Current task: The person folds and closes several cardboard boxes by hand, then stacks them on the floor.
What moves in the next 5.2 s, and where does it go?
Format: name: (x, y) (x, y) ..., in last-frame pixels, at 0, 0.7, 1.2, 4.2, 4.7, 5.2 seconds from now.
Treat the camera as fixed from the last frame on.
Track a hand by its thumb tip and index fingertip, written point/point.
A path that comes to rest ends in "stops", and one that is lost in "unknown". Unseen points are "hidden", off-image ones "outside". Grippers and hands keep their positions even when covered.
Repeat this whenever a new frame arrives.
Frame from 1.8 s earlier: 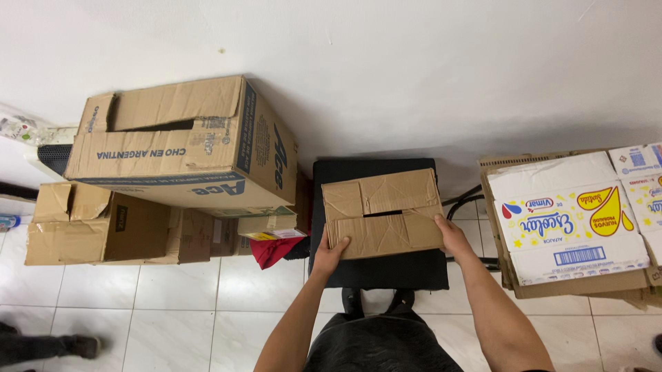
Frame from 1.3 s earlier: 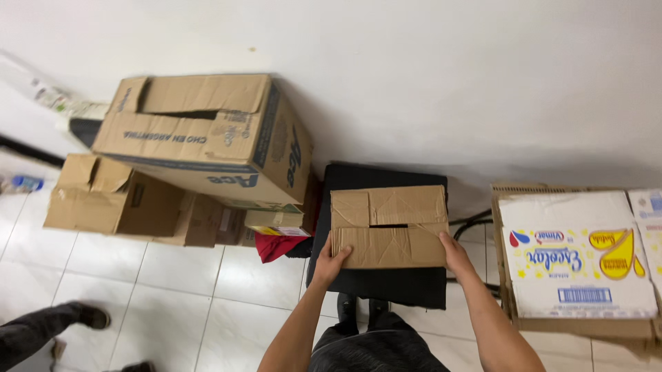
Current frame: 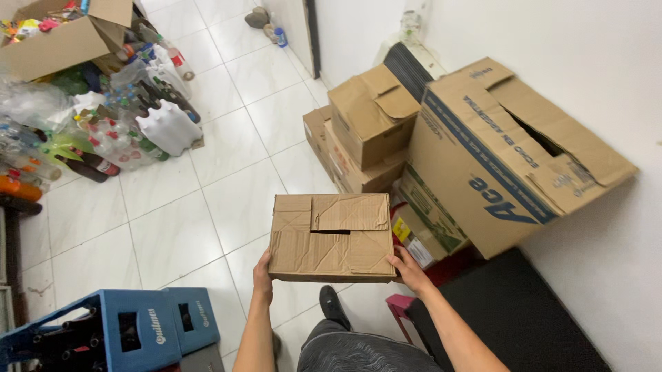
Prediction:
small plain brown cardboard box: (331, 236) (256, 152) (276, 92) hidden hidden hidden
left hand: (269, 251)/(274, 242) (203, 175)/(205, 172) (228, 92)/(231, 91) unknown
right hand: (386, 251)/(390, 244) (301, 150)/(310, 154) (310, 104)/(317, 116) unknown

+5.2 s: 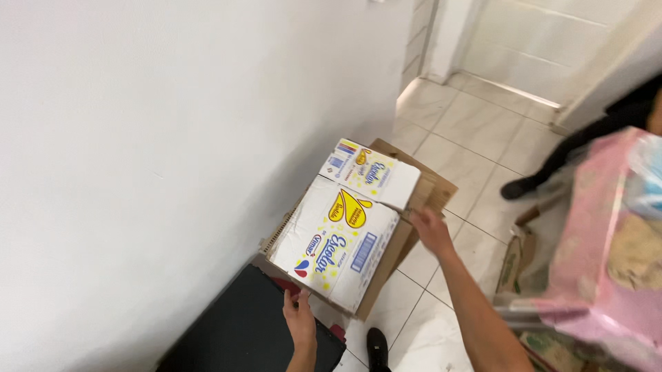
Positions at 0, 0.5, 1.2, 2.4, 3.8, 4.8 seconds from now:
white Escolar cardboard box: (346, 222) (345, 225) (309, 235) outside outside outside
left hand: (301, 289)/(286, 291) (309, 279)/(296, 282) (272, 308)/(262, 306) outside outside outside
right hand: (412, 218)/(416, 217) (377, 160)/(386, 154) (361, 168)/(366, 174) (242, 309)/(245, 309) (240, 340)/(219, 330) outside

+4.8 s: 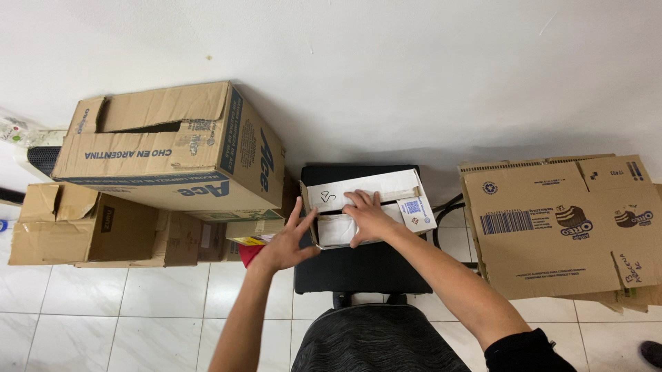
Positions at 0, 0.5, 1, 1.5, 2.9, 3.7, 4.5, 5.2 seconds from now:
white Escolar cardboard box: (367, 209) (369, 213) (370, 213) (368, 208) (371, 216) (360, 218) (366, 220) (372, 224)
left hand: (315, 245)/(312, 204) (323, 222)/(327, 207) (340, 219)/(347, 205) (334, 222)/(309, 209) (353, 225)/(352, 219) (331, 219)/(321, 187) (306, 230)/(314, 208) (333, 227)/(326, 222)
right hand: (351, 250)/(345, 215) (348, 259)/(350, 233) (350, 255)/(337, 222) (405, 196)/(423, 181) (432, 218)/(438, 212) (407, 222)/(403, 204) (355, 250)/(348, 224) (358, 261)/(354, 240)

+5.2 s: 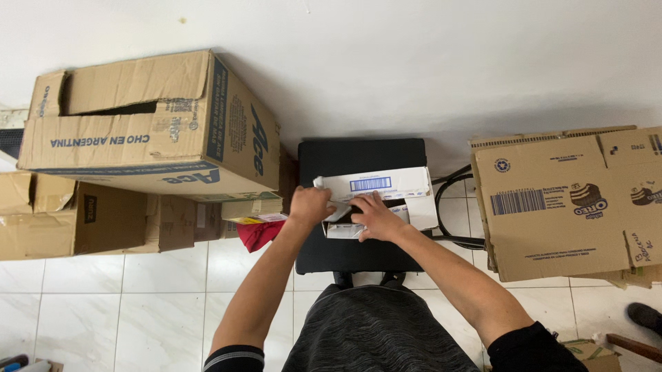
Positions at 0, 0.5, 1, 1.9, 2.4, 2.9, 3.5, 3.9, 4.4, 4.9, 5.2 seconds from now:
white Escolar cardboard box: (374, 203) (376, 200) (375, 198) (389, 158) (349, 138) (176, 180) (102, 73) (115, 67) (123, 72) (104, 80) (104, 80)
left hand: (333, 206)/(325, 201) (345, 216)/(349, 192) (336, 202)/(310, 185) (351, 203)/(321, 187) (278, 263)/(235, 224) outside outside outside outside (106, 254)/(128, 241) (259, 291)/(258, 292)
right hand: (360, 242)/(356, 220) (357, 233)/(353, 198) (398, 198)/(417, 177) (452, 170)/(456, 162) (451, 161)/(442, 136) (252, 245)/(270, 189) (114, 119)/(172, 99) (124, 106)/(175, 99) (130, 113)/(190, 100) (303, 250)/(315, 245) (335, 357)/(332, 365)

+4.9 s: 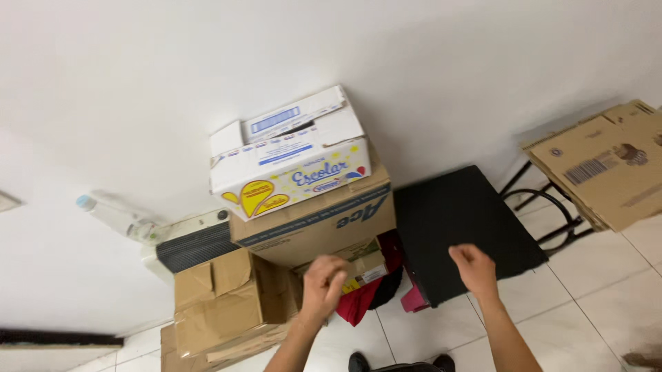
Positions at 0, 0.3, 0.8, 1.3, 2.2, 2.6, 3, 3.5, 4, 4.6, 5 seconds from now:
brown Oreo cardboard box: (603, 163) (603, 163) (603, 163) (603, 163) (604, 169) (613, 156) (517, 170) (457, 206) (468, 210) (459, 209) (456, 212)
left hand: (338, 270)/(341, 261) (424, 309)/(421, 315) (489, 288)/(488, 295) (538, 211)/(526, 212) (597, 156)/(561, 166) (568, 167)/(546, 170) (480, 208)/(451, 203) (457, 251)/(416, 246) (462, 258)/(425, 246) (477, 212)/(448, 184) (454, 215)/(436, 189)
right hand: (453, 250)/(456, 247) outside outside (643, 311)/(634, 318) outside outside (641, 112)/(612, 116) (534, 151)/(513, 156) (542, 155)/(519, 163) (530, 187)/(520, 183) (503, 205)/(500, 198)

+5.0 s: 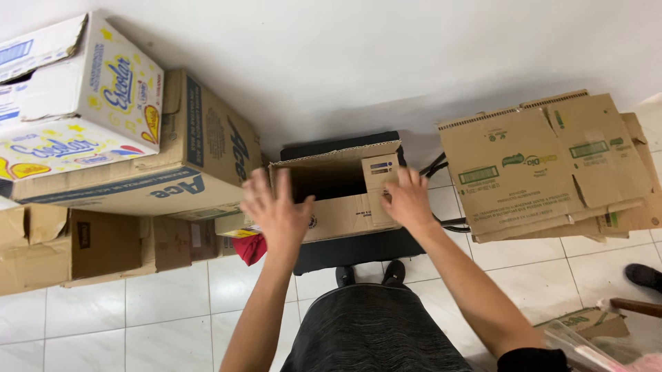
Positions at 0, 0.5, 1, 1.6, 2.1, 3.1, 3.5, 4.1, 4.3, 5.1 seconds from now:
brown Oreo cardboard box: (337, 192) (344, 196) (348, 196) (348, 196) (359, 195) (358, 183) (360, 192) (355, 194) (350, 199) (356, 197)
left hand: (313, 203)/(292, 172) (277, 212)/(255, 181) (286, 216)/(296, 192) (312, 197)/(305, 188) (322, 196)/(319, 172) (298, 210)/(299, 198) (308, 208)/(302, 189) (343, 209)/(336, 165) (326, 202)/(318, 169) (295, 219)/(297, 187)
right hand: (381, 197)/(383, 187) (364, 186)/(363, 174) (326, 236)/(326, 200) (338, 242)/(341, 221) (333, 231)/(328, 188) (421, 189)/(415, 186) (435, 195)/(429, 187) (393, 211)/(395, 203) (392, 208)/(393, 204) (344, 228)/(337, 199)

